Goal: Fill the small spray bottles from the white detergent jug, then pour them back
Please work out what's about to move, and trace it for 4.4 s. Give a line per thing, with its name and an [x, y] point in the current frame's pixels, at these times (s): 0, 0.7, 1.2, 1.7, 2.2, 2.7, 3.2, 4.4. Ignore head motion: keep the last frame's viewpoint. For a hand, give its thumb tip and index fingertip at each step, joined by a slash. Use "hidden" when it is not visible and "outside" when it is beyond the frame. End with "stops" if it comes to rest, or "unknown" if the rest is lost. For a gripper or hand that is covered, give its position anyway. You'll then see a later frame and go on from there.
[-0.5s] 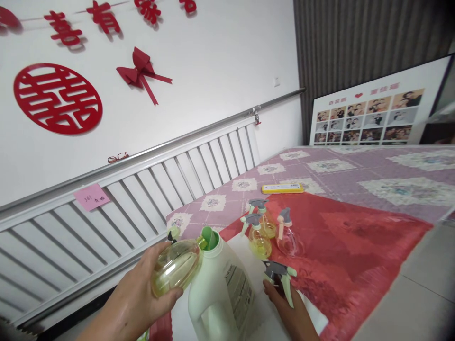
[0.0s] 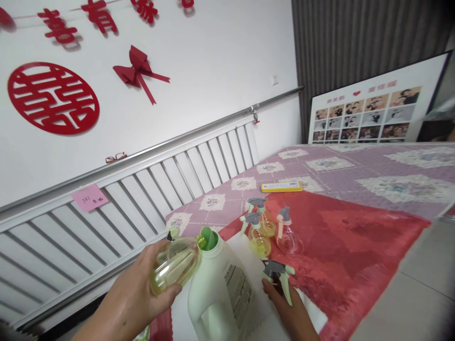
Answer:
yellow translucent spray bottle: [175, 265] [176, 258] [176, 254] [176, 253] [176, 253] stops
left hand: [171, 279]/[168, 245] [170, 270]/[173, 236] [170, 267]/[175, 233] [170, 265]/[175, 232] [171, 265]/[176, 231] stops

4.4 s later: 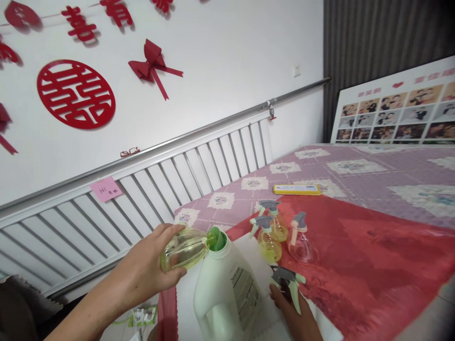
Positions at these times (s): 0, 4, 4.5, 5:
left hand: [178, 265]/[186, 228] [181, 261]/[183, 229] [180, 255]/[183, 222] [184, 251]/[180, 220]

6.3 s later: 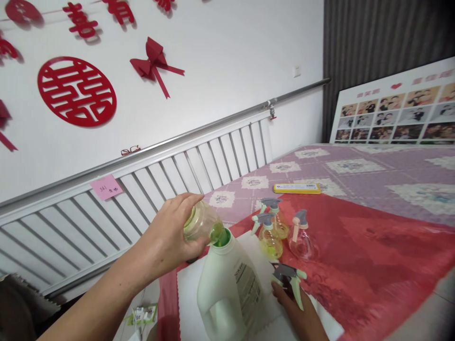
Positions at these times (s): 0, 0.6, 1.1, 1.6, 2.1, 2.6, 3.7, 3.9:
yellow translucent spray bottle: [201, 224] [187, 232] [168, 283] [192, 331] outside outside outside outside
grey and green spray head: [287, 272] [291, 275] [314, 281] [299, 302] [265, 309] hidden [205, 335] [209, 334]
left hand: [203, 233]/[206, 197] [185, 243]/[175, 209] [145, 282]/[167, 264] [168, 319]/[190, 314] [173, 327]/[191, 322] [163, 333]/[189, 326] [159, 340]/outside [163, 339]/outside
right hand: [274, 279]/[276, 280] [275, 281]/[278, 281] [294, 279]/[295, 281] [258, 293]/[269, 282] [228, 302]/[234, 280] unknown

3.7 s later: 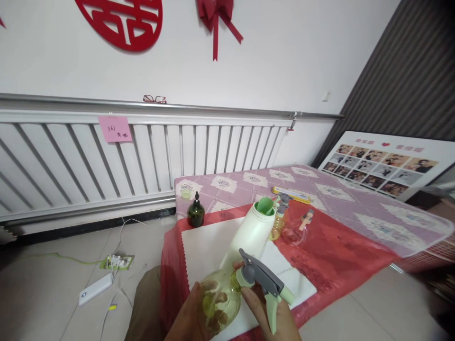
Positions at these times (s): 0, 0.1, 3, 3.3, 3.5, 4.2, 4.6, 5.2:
yellow translucent spray bottle: [220, 299] [220, 299] [202, 291] [201, 292] [203, 288] [212, 232] [224, 205] [217, 211]
grey and green spray head: [263, 277] [263, 277] [210, 258] [209, 259] [210, 259] [227, 210] [223, 182] [216, 191]
left hand: [197, 277]/[217, 282] [198, 277]/[217, 284] [208, 287]/[196, 264] [213, 304]/[196, 263] [209, 299]/[191, 262] [200, 256]/[191, 236] [208, 255]/[213, 248] [207, 254]/[211, 248]
right hand: [244, 283]/[237, 267] [243, 286]/[236, 269] [205, 269]/[205, 261] [205, 269]/[208, 250] [217, 265]/[223, 241] [219, 215]/[220, 216] [218, 185]/[221, 182] [211, 195]/[214, 192]

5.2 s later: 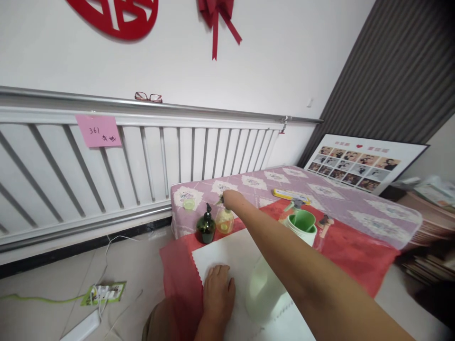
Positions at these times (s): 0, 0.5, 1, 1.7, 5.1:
right hand: [222, 206]/[223, 202] [220, 198]/[222, 193] [317, 183]/[319, 174] unknown

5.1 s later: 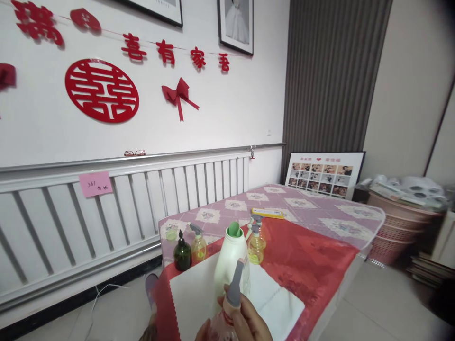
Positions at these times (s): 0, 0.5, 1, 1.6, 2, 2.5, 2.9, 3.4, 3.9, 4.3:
pink translucent spray bottle: hidden hidden [198, 285] [206, 249] [210, 245] [213, 243] [215, 244] [217, 241] [218, 238] [218, 236]
grey and pink spray head: hidden [254, 256] [311, 243] [294, 262] [291, 262] [294, 263] stops

